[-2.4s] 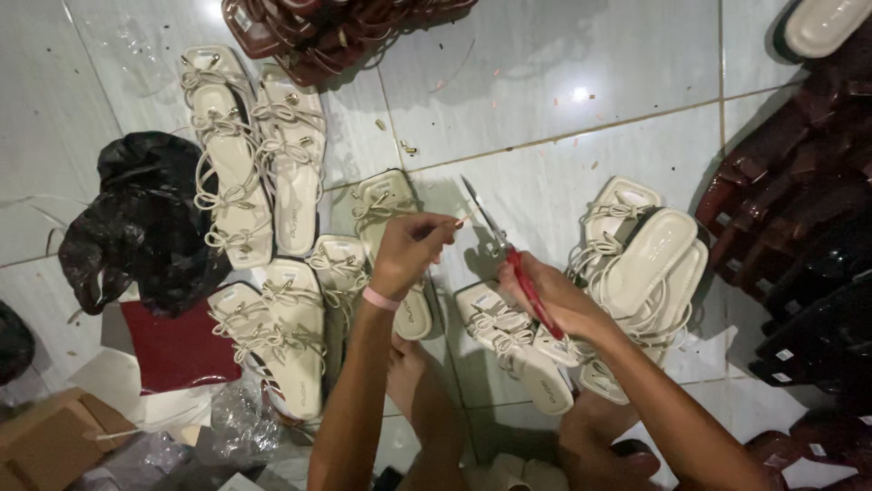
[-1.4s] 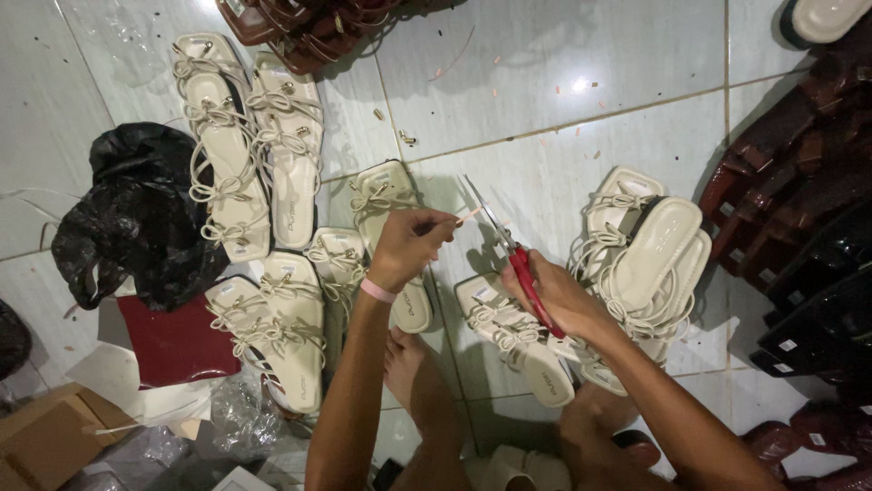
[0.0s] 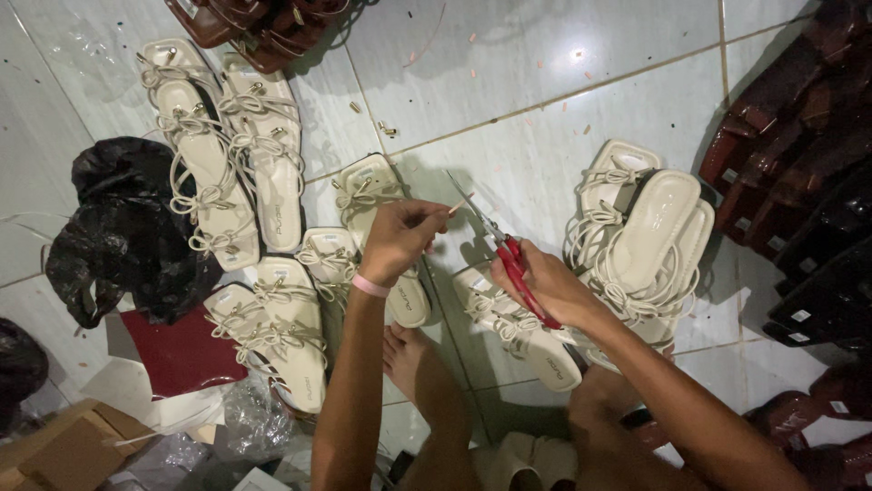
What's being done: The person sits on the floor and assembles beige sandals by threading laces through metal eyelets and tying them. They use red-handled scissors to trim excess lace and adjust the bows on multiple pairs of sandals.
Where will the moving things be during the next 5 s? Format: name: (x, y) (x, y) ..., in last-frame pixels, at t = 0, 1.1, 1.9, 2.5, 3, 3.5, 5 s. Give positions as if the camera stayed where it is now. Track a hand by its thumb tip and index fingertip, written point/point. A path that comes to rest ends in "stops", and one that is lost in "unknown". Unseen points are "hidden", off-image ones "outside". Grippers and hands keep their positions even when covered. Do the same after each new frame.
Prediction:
red-handled scissors: (505, 247) (503, 252) (503, 255) (504, 256) (503, 255) (505, 254) (672, 75)
left hand: (443, 214)/(450, 213) (445, 215)/(451, 213) (450, 218)/(455, 216) (446, 215)/(448, 212) (450, 216)/(455, 214) (441, 215)/(444, 205) (444, 115)/(434, 94)
right hand: (489, 266)/(509, 271) (484, 267)/(505, 276) (485, 276)/(501, 278) (492, 271)/(499, 282) (488, 268)/(502, 282) (490, 271)/(500, 279) (644, 108)/(684, 123)

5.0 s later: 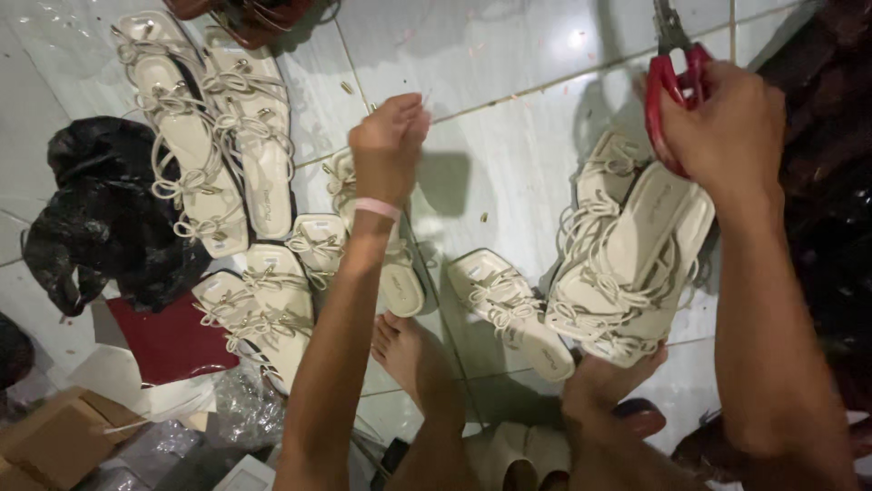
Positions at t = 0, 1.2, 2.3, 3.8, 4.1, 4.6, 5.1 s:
red-handled scissors: (676, 55) (673, 36) (673, 36) (668, 18) (743, 55) (640, 248) (612, 289)
beige lace-bow sandal: (511, 314) (511, 314) (511, 314) (483, 257) (459, 299) (468, 316) (470, 330)
small metal lace cap: (484, 217) (484, 217) (476, 145) (479, 174) stops
left hand: (438, 95)/(428, 73) (456, 288)/(455, 272) (443, 261)/(431, 240) (498, 284)/(461, 234) (471, 289)/(447, 237) (482, 321)/(463, 263) (478, 344)/(468, 275)
right hand: (645, 90)/(685, 105) (529, 197)/(530, 171) (482, 146)/(482, 138) (633, 61)/(676, 8) (734, 75)/(715, 118) (652, 241)/(650, 267) (622, 295)/(622, 315)

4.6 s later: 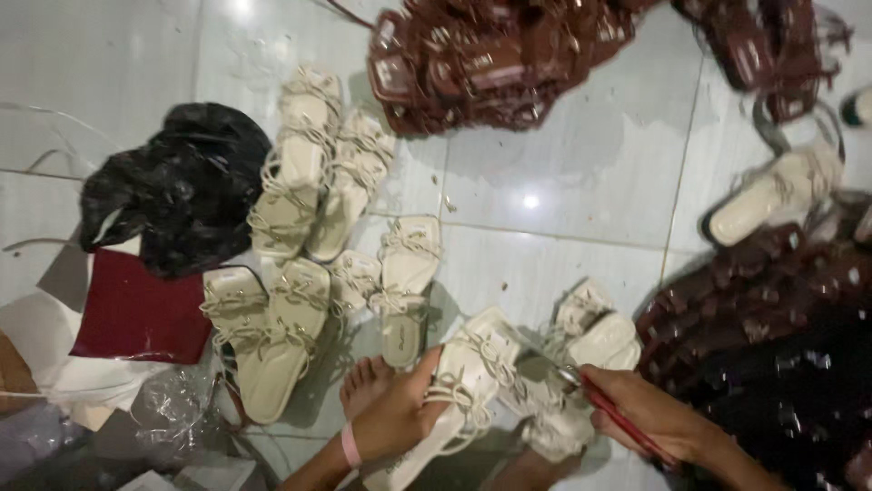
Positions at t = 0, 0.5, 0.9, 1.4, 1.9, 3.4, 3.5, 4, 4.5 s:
red-handled scissors: (583, 382) (562, 406) (565, 407) (567, 406) (570, 411) (553, 428) stops
beige lace-bow sandal: (456, 393) (473, 399) (477, 401) (480, 402) (480, 402) (487, 374) (492, 374) stops
left hand: (446, 404)/(444, 349) (439, 424)/(450, 360) (435, 427)/(447, 359) (437, 430)/(449, 364) (434, 434)/(446, 367) (439, 404)/(435, 339) (440, 406)/(439, 339) (438, 418)/(439, 343) (431, 422)/(437, 345)
right hand: (589, 380)/(581, 400) (563, 415)/(558, 433) (565, 434)/(567, 433) (561, 454)/(572, 420) (560, 461)/(564, 409) outside/(556, 423) (551, 483)/(554, 421) (551, 484)/(552, 422) (559, 473)/(562, 442)

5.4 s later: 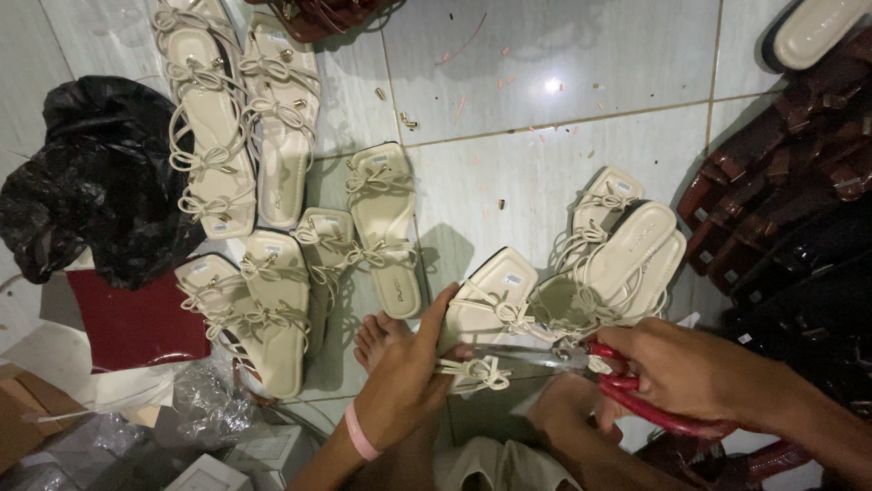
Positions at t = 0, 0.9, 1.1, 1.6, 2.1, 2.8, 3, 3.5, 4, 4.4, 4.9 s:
red-handled scissors: (589, 360) (557, 346) (560, 341) (560, 341) (557, 346) (559, 344) (566, 343) (676, 133) (689, 89) stops
beige lace-bow sandal: (481, 334) (431, 292) (431, 293) (429, 293) (434, 294) (434, 295) (442, 296) (455, 318) (463, 298) (464, 274) (459, 286)
left hand: (448, 371)/(452, 284) (436, 322)/(401, 279) (435, 321)/(400, 281) (439, 323)/(402, 277) (445, 325)/(401, 280) (445, 330)/(408, 286) (447, 329)/(410, 278) (451, 317)/(440, 282) (463, 314)/(433, 270) (471, 298)/(433, 258) (464, 302)/(442, 269)
right hand: (624, 379)/(603, 369) (565, 338)/(559, 378) (563, 341)/(560, 371) (555, 380)/(559, 357) (569, 381)/(563, 376) (564, 378)/(562, 375) (566, 359)/(567, 374) (651, 137)/(673, 180) (644, 122)/(703, 86) (480, 184)/(472, 165) (487, 186)/(484, 179)

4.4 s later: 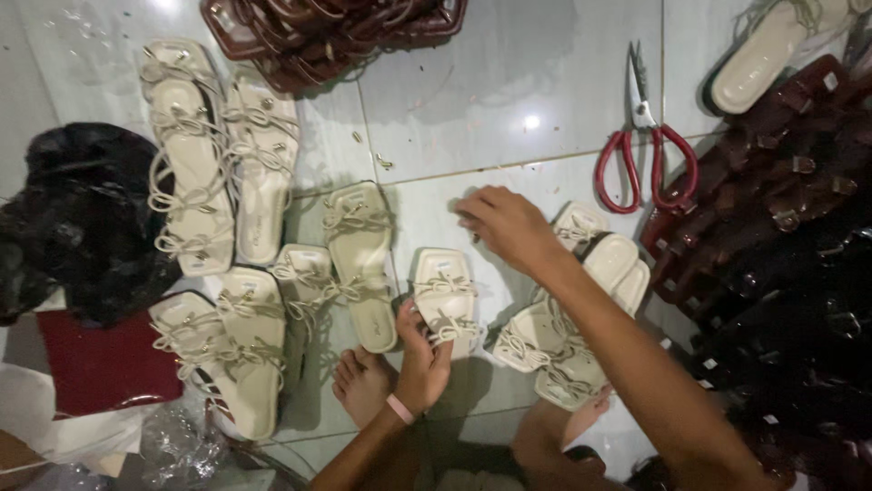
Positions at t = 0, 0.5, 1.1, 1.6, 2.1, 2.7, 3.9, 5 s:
beige lace-bow sandal: (444, 307) (441, 327) stops
small metal lace cap: (357, 136) (357, 136) (357, 136) (357, 136) (357, 136) (357, 136) hidden (426, 287)
left hand: (453, 330)/(416, 291) (445, 334)/(423, 302) (432, 293)/(430, 283) (445, 281)/(445, 273) (444, 281)/(442, 271) (439, 278)/(438, 273) (353, 128)/(373, 118) (420, 286)/(422, 275)
right hand: (458, 221)/(449, 203) (465, 221)/(462, 215) (489, 275)/(493, 249) (457, 276)/(466, 243) (454, 279)/(457, 251) (446, 288)/(448, 278) (442, 279)/(449, 270) (433, 296)/(439, 287)

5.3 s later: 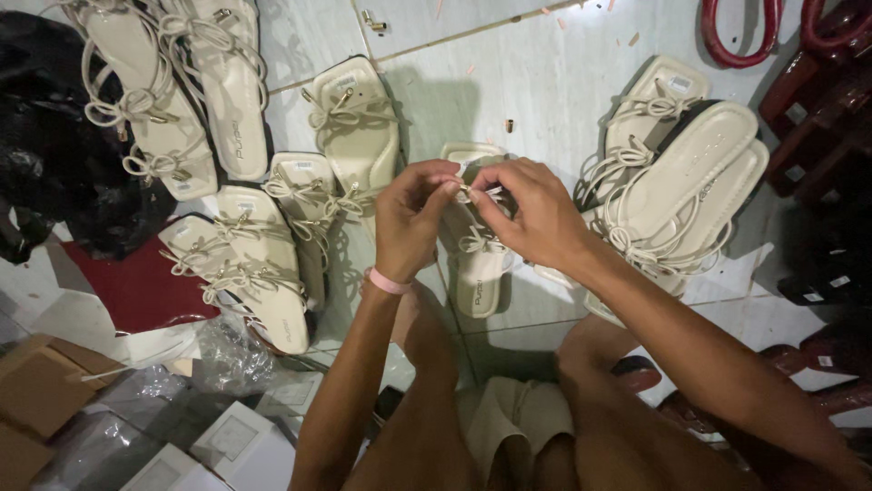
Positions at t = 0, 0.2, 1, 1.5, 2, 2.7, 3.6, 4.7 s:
left hand: (453, 187)/(453, 170) (454, 187)/(455, 173) (458, 192)/(455, 181) (456, 191)/(455, 183) (461, 194)/(459, 186) (463, 200)/(451, 169) (473, 191)/(467, 183) (461, 191)/(463, 180)
right hand: (466, 192)/(472, 178) (466, 193)/(472, 183) (476, 210)/(483, 192) (474, 203)/(478, 189) (473, 201)/(474, 184) (490, 170)/(488, 148) (487, 119)/(494, 101) (517, 167)/(521, 155)

